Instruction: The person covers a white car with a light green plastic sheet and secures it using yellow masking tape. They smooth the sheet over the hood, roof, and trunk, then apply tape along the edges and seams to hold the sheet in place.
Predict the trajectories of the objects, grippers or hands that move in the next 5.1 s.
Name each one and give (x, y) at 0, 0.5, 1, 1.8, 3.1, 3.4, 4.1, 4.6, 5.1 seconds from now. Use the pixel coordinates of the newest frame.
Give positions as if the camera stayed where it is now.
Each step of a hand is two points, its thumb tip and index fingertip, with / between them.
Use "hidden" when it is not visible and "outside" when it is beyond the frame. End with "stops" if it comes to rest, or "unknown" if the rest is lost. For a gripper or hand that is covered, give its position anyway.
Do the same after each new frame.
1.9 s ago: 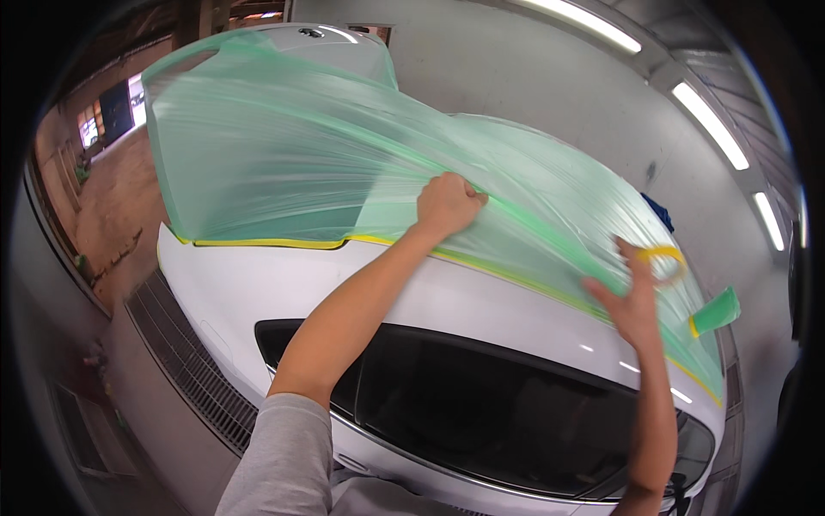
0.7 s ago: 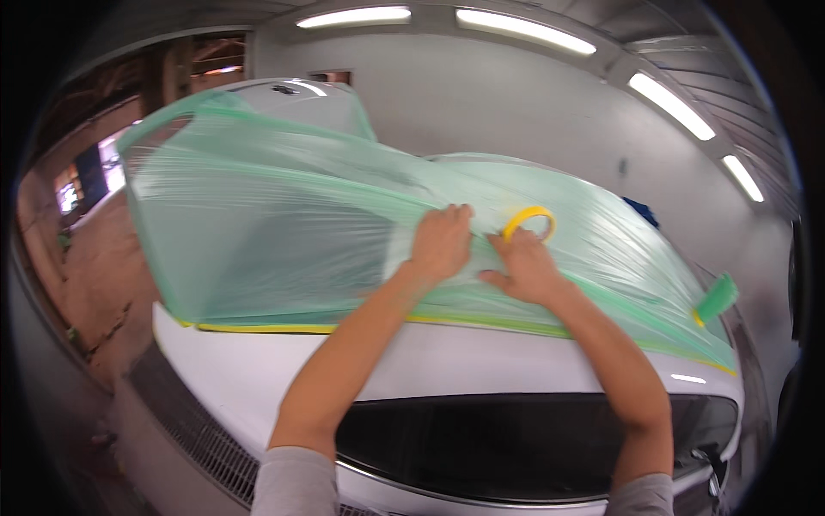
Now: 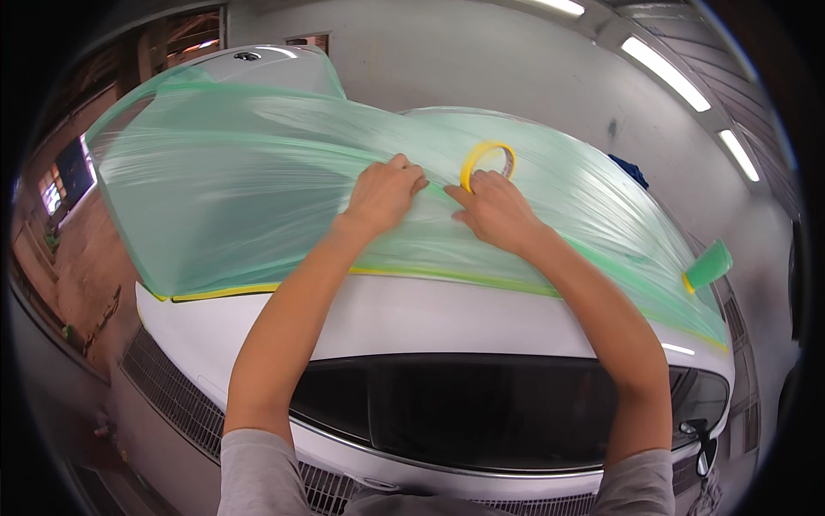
yellow masking tape roll: (489, 166) (493, 163) (499, 164) (475, 163) (508, 154) (512, 150) (513, 156) (502, 161) (498, 168)
light green plastic sheet: (363, 187) (368, 186) (378, 183) (433, 177) (380, 194) (382, 189) stops
left hand: (419, 185)/(413, 183) (449, 214)/(452, 188) (442, 199)/(437, 197) (423, 186)/(422, 184) (447, 204)/(443, 200) (464, 199)/(451, 207) (443, 203)/(456, 189) (441, 191)/(439, 190) (446, 201)/(445, 194)
right hand: (460, 217)/(463, 199) (459, 187)/(470, 198) (464, 203)/(471, 201) (435, 204)/(448, 197) (467, 199)/(480, 187) (484, 204)/(484, 186) (482, 186)/(487, 181) (467, 198)/(475, 196) (463, 191)/(478, 202)

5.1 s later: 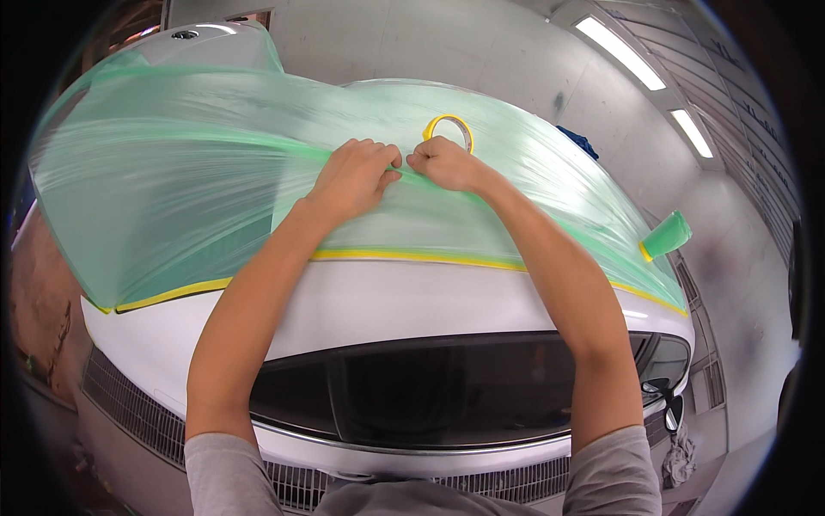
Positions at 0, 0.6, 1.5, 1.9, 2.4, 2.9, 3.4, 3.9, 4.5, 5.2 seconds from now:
yellow masking tape roll: (449, 138) (442, 137) (453, 127) (437, 160) (423, 169) (452, 138) (448, 135) (453, 139) (478, 145) (476, 140)
left hand: (392, 175)/(391, 167) (393, 160)/(395, 159) (389, 166)/(388, 162) (404, 151)/(397, 159) (405, 164)/(389, 172) (397, 183)/(390, 181) (406, 170)/(402, 155) (452, 202)/(419, 161) unknown
right hand: (411, 163)/(427, 174) (409, 175)/(420, 180) (412, 169)/(438, 168) (447, 183)/(424, 136) (425, 184)/(411, 155) (429, 162)/(468, 156) (420, 168)/(459, 149) (447, 153)/(442, 148) (448, 159)/(451, 158) (460, 172)/(432, 163)

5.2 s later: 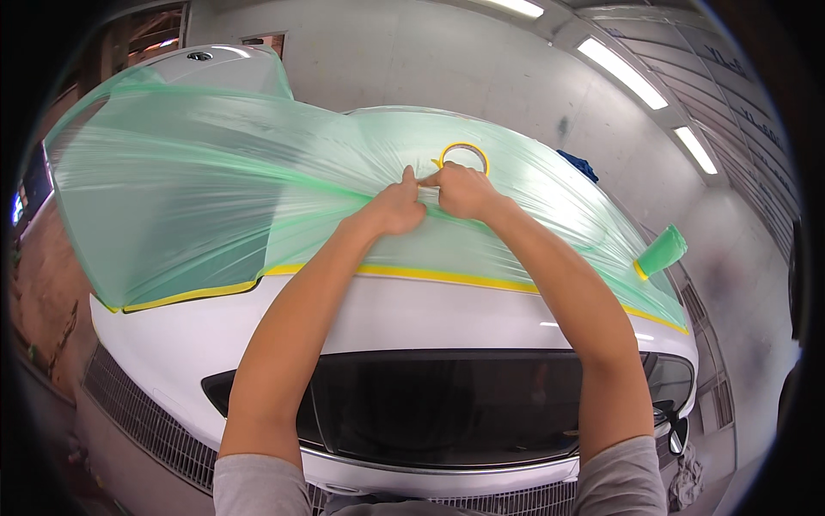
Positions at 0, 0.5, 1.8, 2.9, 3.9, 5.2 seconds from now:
yellow masking tape roll: (464, 164) (460, 171) (438, 154) (454, 162) (460, 151) (412, 164)
left hand: (419, 208)/(407, 176) (382, 204)/(386, 192) (393, 219)/(368, 198) (425, 234)/(380, 196) (384, 234)/(368, 210) (331, 221)/(317, 231)
right hand: (449, 195)/(424, 188) (446, 197)/(420, 160) (413, 165)/(444, 165) (413, 176)/(428, 182) (406, 177)/(432, 148) (387, 183)/(427, 179)

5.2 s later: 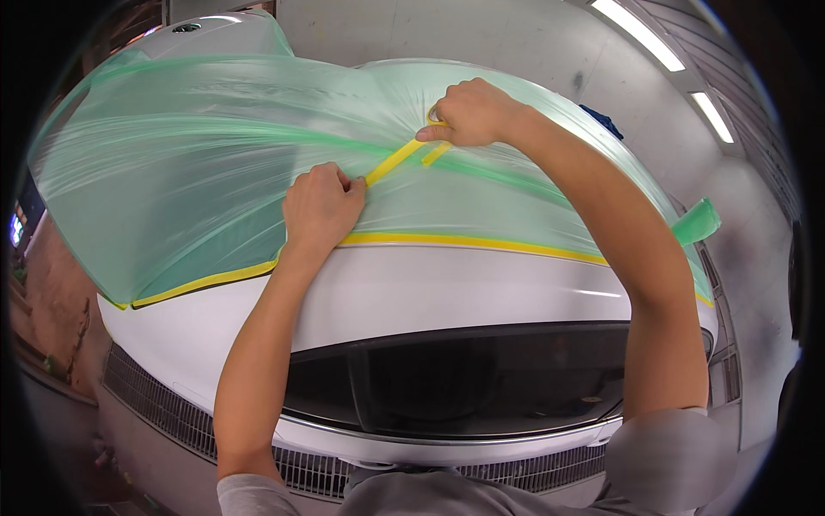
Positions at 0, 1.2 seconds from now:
yellow masking tape roll: (446, 117) (468, 105)
left hand: (357, 184)/(341, 195) (426, 219)/(386, 174)
right hand: (419, 138)/(462, 133) (439, 125)/(476, 114)

